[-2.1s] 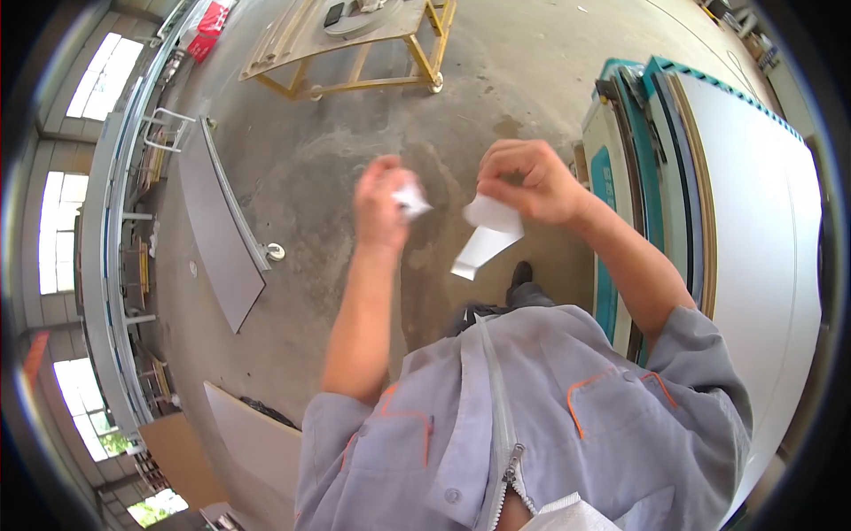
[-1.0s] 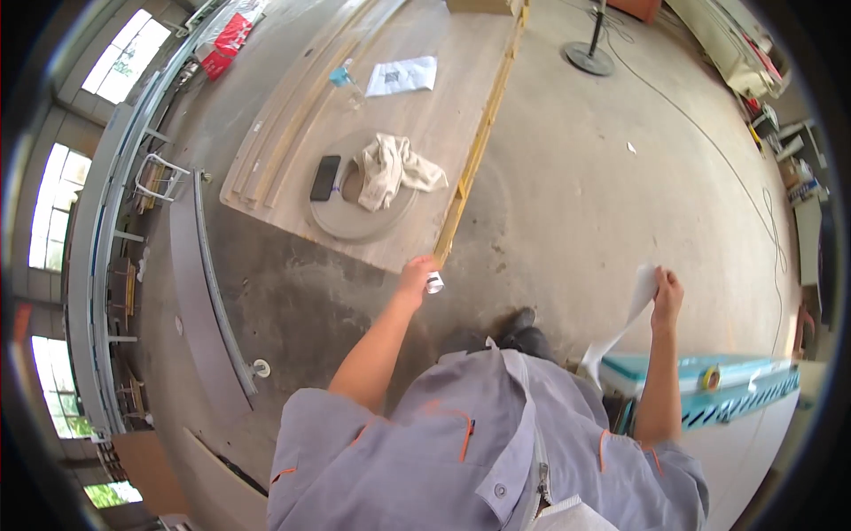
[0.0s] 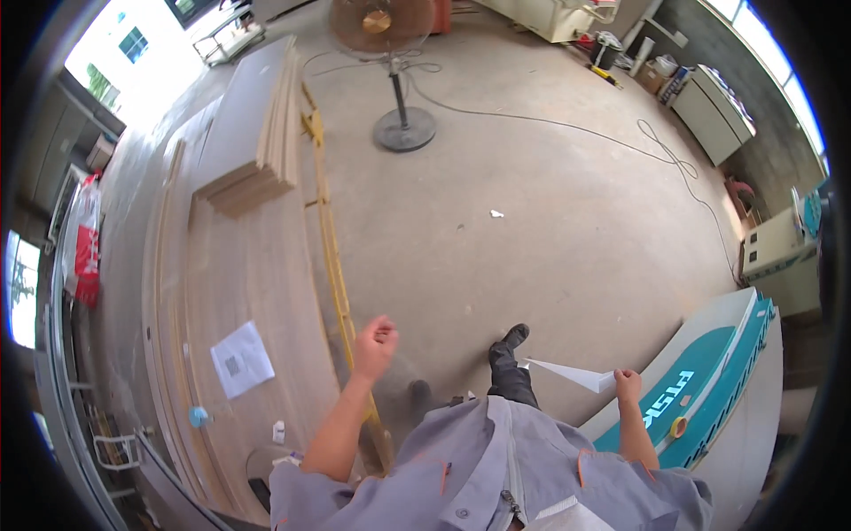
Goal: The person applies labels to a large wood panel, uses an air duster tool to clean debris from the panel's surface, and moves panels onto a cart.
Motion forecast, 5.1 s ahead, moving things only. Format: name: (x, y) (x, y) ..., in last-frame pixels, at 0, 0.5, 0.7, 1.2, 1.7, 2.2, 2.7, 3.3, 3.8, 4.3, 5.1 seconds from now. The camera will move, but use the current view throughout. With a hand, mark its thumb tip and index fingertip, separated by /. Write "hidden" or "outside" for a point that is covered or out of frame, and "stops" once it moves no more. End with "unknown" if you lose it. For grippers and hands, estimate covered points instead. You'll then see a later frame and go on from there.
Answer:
white backing paper strip: (574, 376) (631, 318) (655, 298) (704, 259) (726, 165) (721, 104) (706, 69) (697, 42) (690, 40) hidden hidden
left hand: (393, 332)/(390, 323) (791, 267)/(798, 273) (785, 215)/(791, 223) (772, 130)/(776, 138) (752, 88)/(756, 94) (730, 50)/(734, 56) (721, 36)/(725, 42) (694, 12)/(699, 16) stops
right hand: (619, 370)/(619, 374) (658, 309)/(656, 313) (681, 294)/(678, 298) (716, 253)/(714, 256) (729, 151)/(728, 155) (724, 97)/(722, 99) (706, 57)/(704, 58) (705, 36)/(704, 37) (696, 37)/(695, 38) (690, 63)/(691, 65) (678, 80)/(678, 85)

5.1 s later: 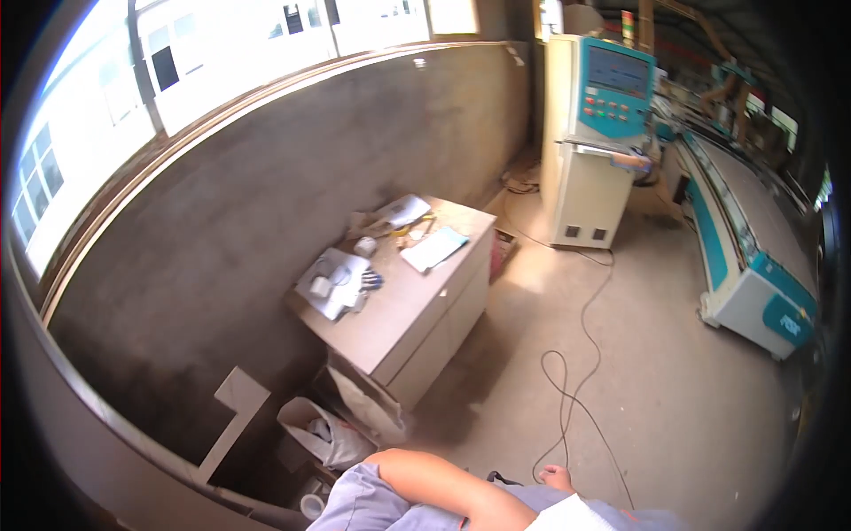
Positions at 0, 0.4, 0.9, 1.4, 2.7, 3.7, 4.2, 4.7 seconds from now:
left hand: outside (755, 461)/(772, 454) (807, 344)/(816, 331) (816, 308)/(816, 312) unknown
right hand: (540, 474)/(545, 469) (644, 479)/(644, 479) (687, 480)/(684, 485) (725, 464)/(724, 466) unknown

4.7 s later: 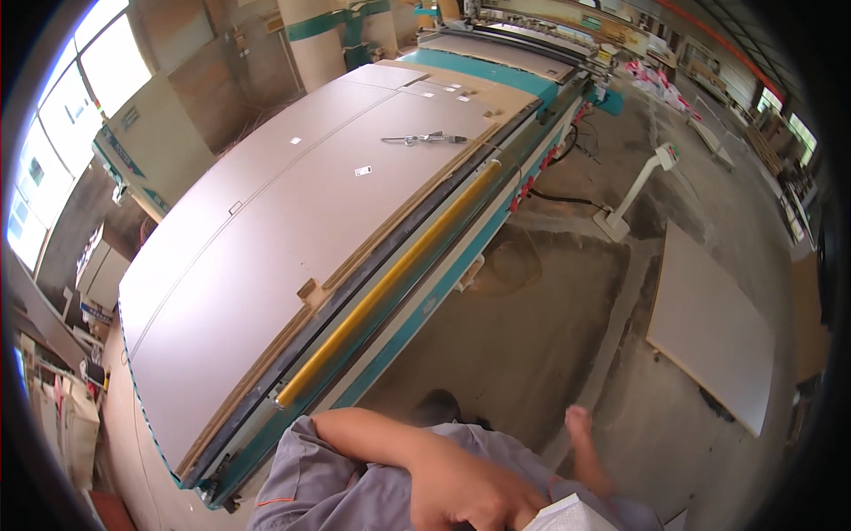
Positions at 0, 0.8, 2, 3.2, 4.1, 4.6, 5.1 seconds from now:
long narrow wood strip: (481, 112) (481, 112) (439, 115) (441, 149) (440, 145) (445, 158) (460, 171)
long narrow wood strip: (445, 100) (445, 100) (445, 100) (451, 97) (452, 117) (452, 128) (455, 142)
left hand: outside (478, 136)/(477, 140) (479, 96)/(475, 99) (438, 113)/(439, 117) (448, 106)/(448, 110) (446, 118)/(446, 121) (448, 136)/(445, 136)
right hand: (577, 414)/(578, 412) (539, 154)/(539, 151) (504, 103)/(491, 91) (481, 113)/(475, 105) (464, 96)/(462, 88) (469, 92)/(463, 84) (475, 92)/(467, 90)

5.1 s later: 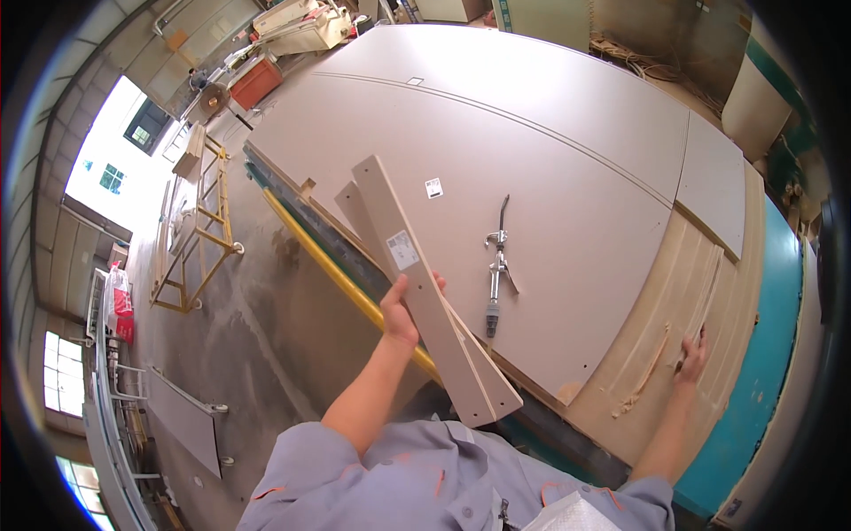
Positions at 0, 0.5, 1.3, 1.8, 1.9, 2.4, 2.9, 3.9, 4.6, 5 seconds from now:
long narrow wood strip: (412, 303) (323, 277) (190, 286) (170, 284) (166, 283) (143, 286) (135, 309) (142, 285) (155, 285) (156, 283)
long narrow wood strip: (420, 287) (342, 275) (182, 267) (160, 273) (157, 276) (137, 290) (131, 311) (144, 285) (159, 283) (161, 281)
short narrow wood strip: (702, 308) (431, 303) (184, 281) (164, 274) (159, 276) (137, 287) (126, 302) (134, 282) (136, 292) (134, 293)
short narrow wood strip: (710, 311) (329, 303) (158, 273) (147, 269) (143, 272) (126, 282) (119, 296) (128, 276) (134, 286) (132, 289)
left hand: (408, 272)/(437, 271) (328, 261)/(347, 260) (194, 286)/(203, 276) (171, 285)/(176, 277) (166, 284)/(171, 277) (142, 295)/(146, 289) (132, 313)/(137, 309) (140, 282)/(143, 282) (154, 280)/(157, 279) (154, 290)/(156, 291)
right hand: (689, 340)/(701, 324) (457, 365)/(492, 317) (219, 293)/(204, 269) (183, 278)/(179, 262) (177, 279)/(172, 264) (153, 291)/(148, 279) (138, 302)/(136, 294) (141, 287)/(145, 279) (140, 302)/(146, 298) (139, 306)/(144, 301)

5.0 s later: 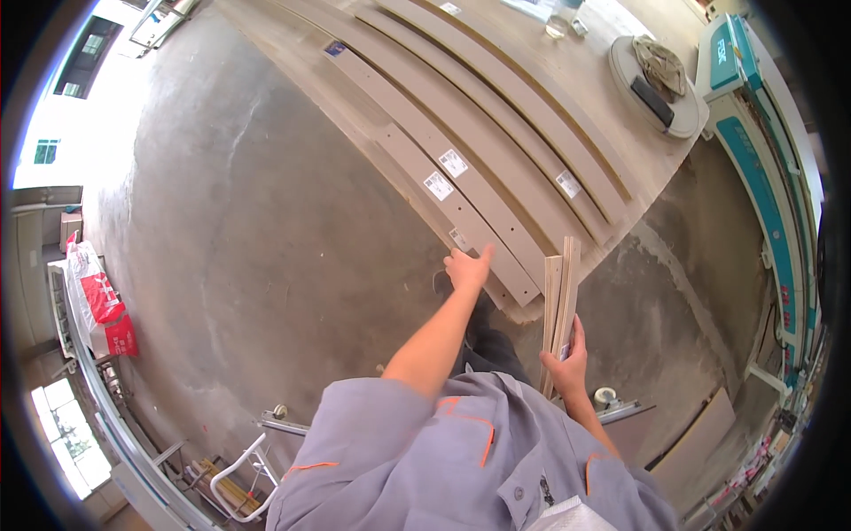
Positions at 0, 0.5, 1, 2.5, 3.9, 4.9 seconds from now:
white label roll: (578, 27) (578, 27) (578, 27) (578, 27) (664, 53) hidden
short narrow wood strip: (551, 319) (471, 218) (315, 77) (366, 94) hidden hidden
short narrow wood strip: (566, 303) (488, 205) (320, 76) (372, 89) hidden hidden
left hand: (485, 247)/(453, 250) (459, 232)/(447, 235) (325, 267)/(321, 271) (526, 232)/(521, 219) (672, 59)/(667, 51) unknown
right hand: (545, 353)/(574, 317) (505, 277)/(533, 232) (351, 119)/(348, 87) (514, 431)/(509, 430) (732, 260)/(730, 259) unknown

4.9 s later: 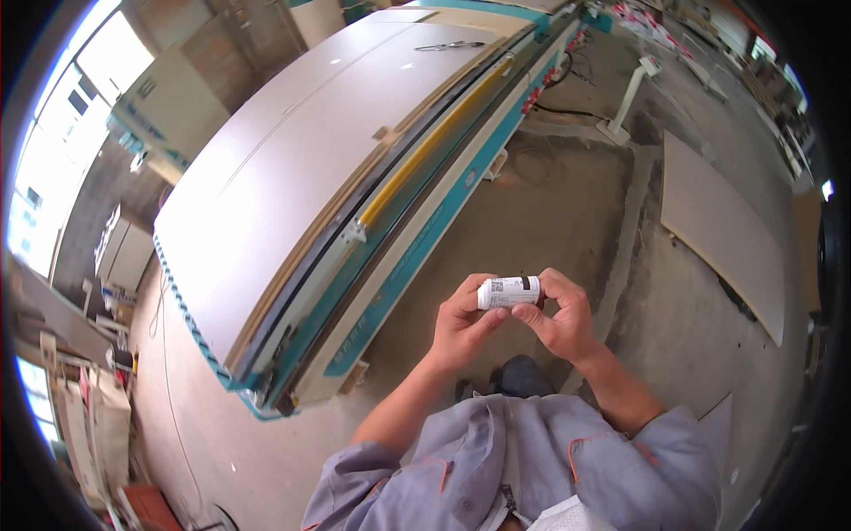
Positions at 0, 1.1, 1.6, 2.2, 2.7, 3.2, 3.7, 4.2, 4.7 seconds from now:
white label roll: (509, 292) (416, 51) (389, 49) (355, 101) stops
white printed label: hidden hidden (392, 42) (349, 58) (322, 70) stops
left hand: (503, 311)/(503, 294) (415, 56)/(417, 50) (393, 52)/(392, 50) (357, 97)/(356, 99) stops
right hand: (515, 306)/(532, 300) (423, 45)/(420, 47) (391, 46)/(390, 48) (322, 65)/(324, 65) (332, 77)/(325, 74) (335, 61)/(334, 62) stops

